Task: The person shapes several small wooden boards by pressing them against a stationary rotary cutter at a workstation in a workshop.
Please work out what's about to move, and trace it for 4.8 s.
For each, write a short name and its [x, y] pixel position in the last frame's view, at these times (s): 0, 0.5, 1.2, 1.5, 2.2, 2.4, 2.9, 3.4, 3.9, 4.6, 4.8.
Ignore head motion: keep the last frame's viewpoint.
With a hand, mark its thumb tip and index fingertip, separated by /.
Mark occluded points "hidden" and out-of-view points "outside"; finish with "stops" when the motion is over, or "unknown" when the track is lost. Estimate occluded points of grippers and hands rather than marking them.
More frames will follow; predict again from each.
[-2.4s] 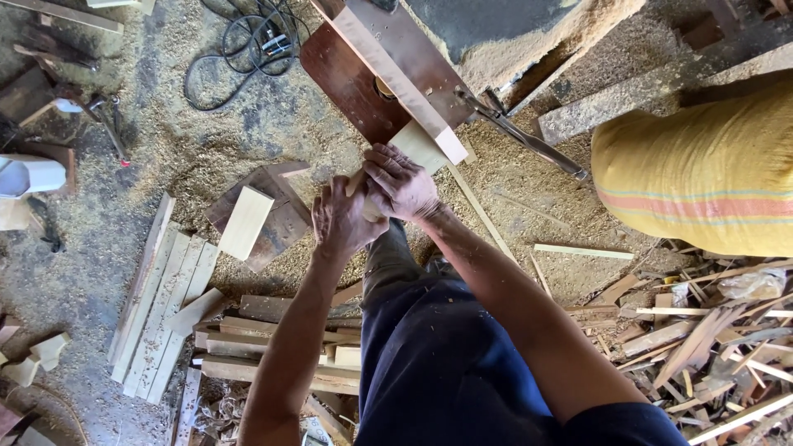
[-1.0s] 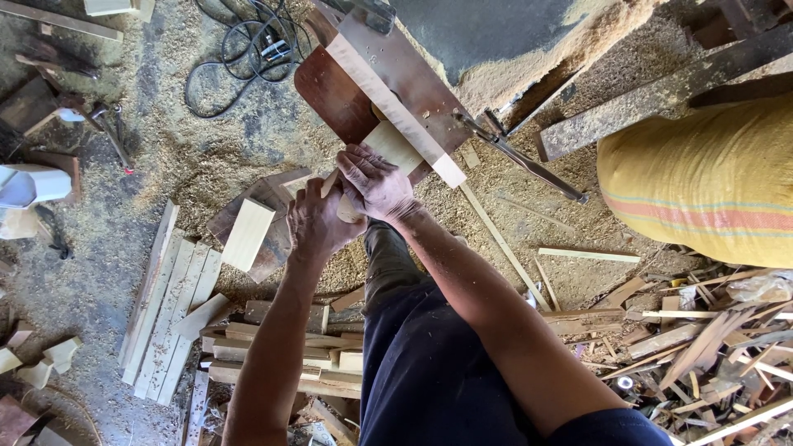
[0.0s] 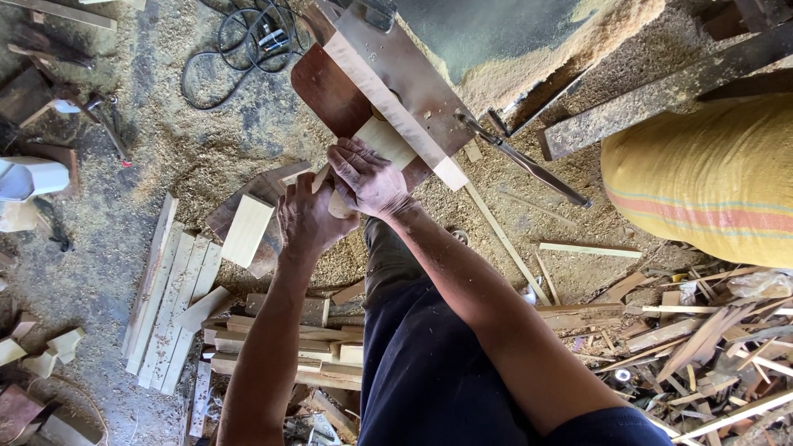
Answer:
small pale wooden board: [363, 166] [359, 161] [357, 158] [355, 155] [350, 150] [349, 149] [345, 144] [341, 139] [338, 136] [335, 130] [334, 129]
left hand: [350, 215]/[335, 176] [347, 212]/[331, 173] [344, 207]/[327, 167] [343, 206]/[326, 165] [340, 201]/[322, 159] [338, 200]/[321, 159] [338, 195]/[319, 153] [331, 193]/[313, 153] [329, 188]/[309, 154] [325, 184]/[305, 153] [324, 185]/[303, 155]
right hand: [333, 172]/[326, 153] [330, 167]/[322, 149] [326, 165]/[318, 145] [324, 162]/[316, 143] [319, 157]/[310, 137] [319, 155]/[309, 135] [314, 151]/[306, 130] [310, 146]/[300, 124] [308, 142]/[297, 120] [304, 135]/[294, 114] [302, 133]/[292, 113]

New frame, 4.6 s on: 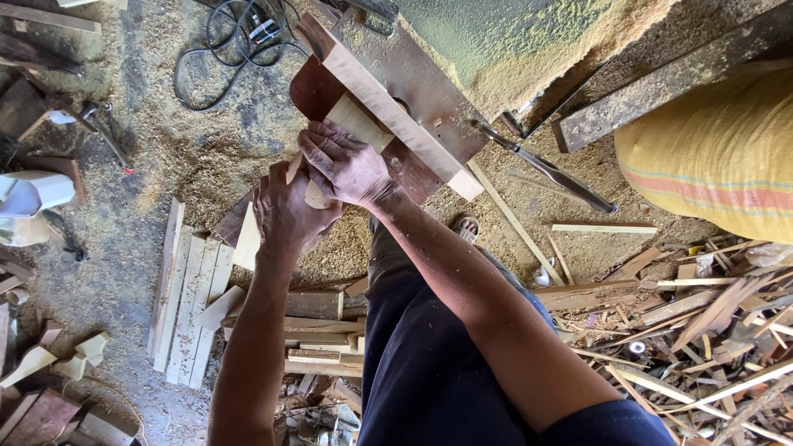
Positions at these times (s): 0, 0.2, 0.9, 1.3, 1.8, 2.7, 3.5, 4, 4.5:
small pale wooden board: [339, 149] [338, 147] [333, 143] [290, 132] [358, 316] [414, 370] [401, 219] [399, 218] [390, 211]
left hand: [333, 201]/[310, 171] [332, 202]/[308, 173] [328, 199]/[303, 158] [302, 197]/[285, 168] [388, 344]/[328, 315] [420, 387]/[372, 339] [370, 237]/[338, 228] [372, 237]/[335, 234] [361, 231]/[325, 229]
right hand: [308, 161]/[296, 140] [306, 159]/[294, 139] [300, 155]/[288, 135] [256, 163]/[250, 148] [378, 370]/[386, 334] [437, 375]/[416, 354] [391, 234]/[389, 218] [382, 226]/[385, 214] [373, 215]/[380, 212]

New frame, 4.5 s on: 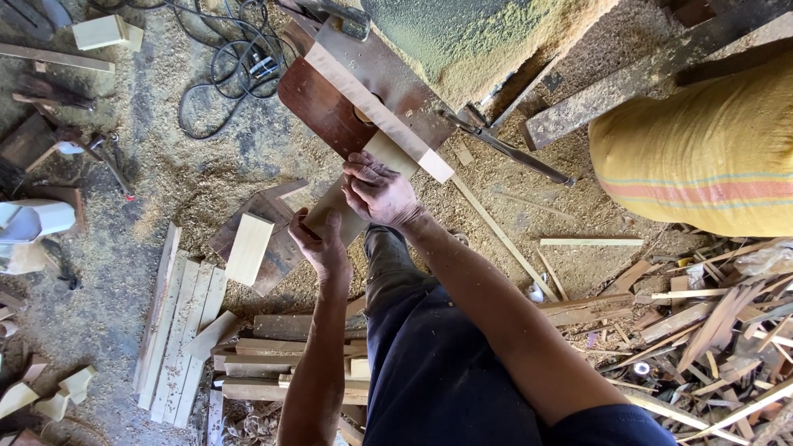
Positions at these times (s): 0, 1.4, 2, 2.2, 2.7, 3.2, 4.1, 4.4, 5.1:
small pale wooden board: [361, 188] [345, 175] [341, 171] [340, 169] [338, 166] [335, 165] [331, 160] [329, 158] [325, 155]
left hand: [334, 209]/[302, 210] [316, 194]/[288, 199] [313, 191]/[284, 197] [312, 191]/[283, 197] [310, 189]/[282, 194] [307, 186]/[280, 191] [302, 181]/[275, 188] [300, 179]/[274, 185] [298, 176]/[271, 182]
right hand: [343, 187]/[350, 186] [327, 171]/[334, 171] [323, 168]/[332, 167] [323, 167]/[330, 165] [321, 164]/[327, 161] [319, 162]/[325, 160] [314, 157]/[320, 157] [311, 155]/[319, 156] [308, 151]/[316, 152]

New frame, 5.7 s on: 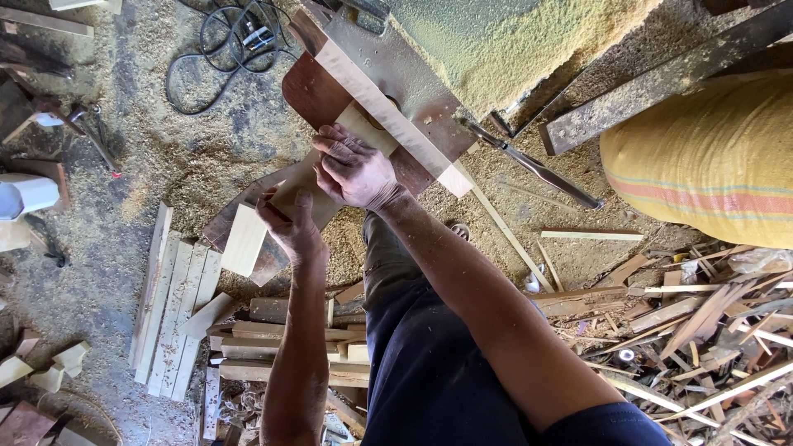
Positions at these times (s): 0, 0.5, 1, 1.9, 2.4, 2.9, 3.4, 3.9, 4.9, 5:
small pale wooden board: [333, 166] [330, 163] [329, 160] [324, 154] [321, 153] [320, 151] [317, 147] [306, 142] [330, 424] outside
left hand: [302, 188]/[273, 191] [298, 184]/[268, 189] [295, 180]/[265, 185] [291, 177]/[261, 181] [288, 174]/[259, 179] [286, 172]/[257, 178] [285, 170]/[255, 175] [278, 164]/[247, 171] [321, 371]/[329, 342] [327, 387]/[330, 353]
right hand: [315, 164]/[325, 164] [312, 161]/[323, 161] [311, 158]/[319, 158] [305, 152]/[312, 151] [302, 149]/[310, 150] [299, 148]/[309, 148] [296, 144]/[306, 145] [283, 140]/[294, 140] outside outside

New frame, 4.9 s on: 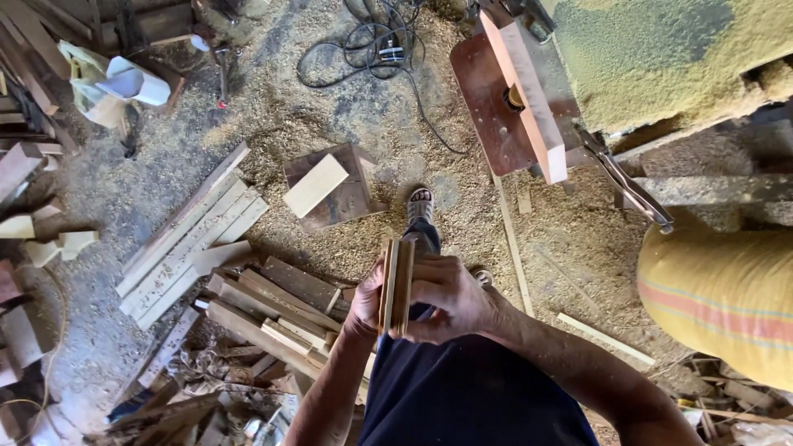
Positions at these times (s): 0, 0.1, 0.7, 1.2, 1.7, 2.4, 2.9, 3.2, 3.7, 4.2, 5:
small pale wooden board: [396, 287] [402, 301] [424, 313] [429, 291] [456, 211] [471, 179] [464, 164] [460, 158] [456, 150] [455, 140] [444, 126]
left hand: [385, 265]/[398, 248] [391, 273]/[401, 251] [397, 291]/[391, 256] [400, 276]/[387, 245] [447, 217]/[418, 213] [459, 172]/[430, 170] [448, 159]/[419, 154] [448, 149]/[419, 146] [444, 140]/[415, 138] [444, 129]/[415, 127] [430, 112]/[403, 111]
right hand: [383, 333]/[400, 312] [393, 355]/[408, 333] [457, 404]/[472, 369] [470, 367]/[493, 346] [477, 259]/[477, 261] [477, 168]/[478, 161] [474, 143]/[475, 145] [472, 135]/[474, 139] [469, 125]/[471, 129] [465, 115]/[467, 119] [457, 92]/[459, 96]

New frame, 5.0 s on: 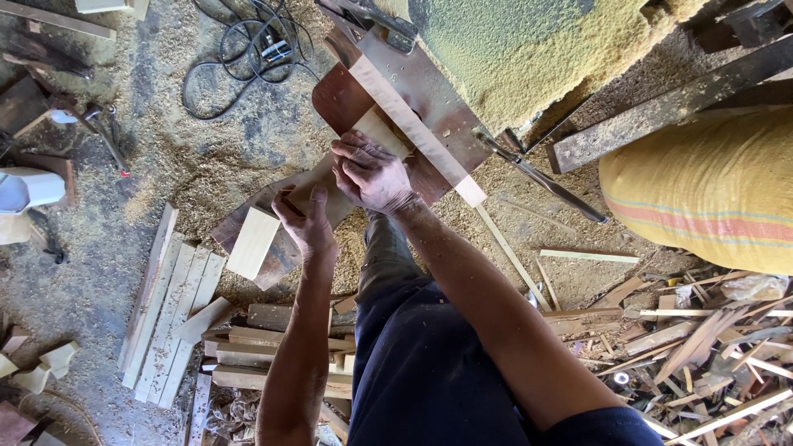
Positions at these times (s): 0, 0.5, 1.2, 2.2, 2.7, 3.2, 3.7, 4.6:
small pale wooden board: [347, 168] [339, 160] [235, 234] [224, 284] [193, 86] outside outside hidden
small pale wooden board: [253, 243] [253, 243] [253, 243] [253, 243] [253, 243] [253, 243] [253, 243] [265, 228]
left hand: [319, 181]/[290, 186] [310, 169]/[280, 173] [159, 260]/[166, 237] [159, 320]/[142, 298] [155, 148]/[54, 48] outside outside [284, 247]/[243, 228]
right hand: [334, 166]/[338, 167] [315, 155]/[326, 158] [176, 359]/[185, 332] [185, 422]/[169, 373] [126, 97]/[142, 36] outside [26, 127]/[38, 125] [318, 306]/[312, 293]

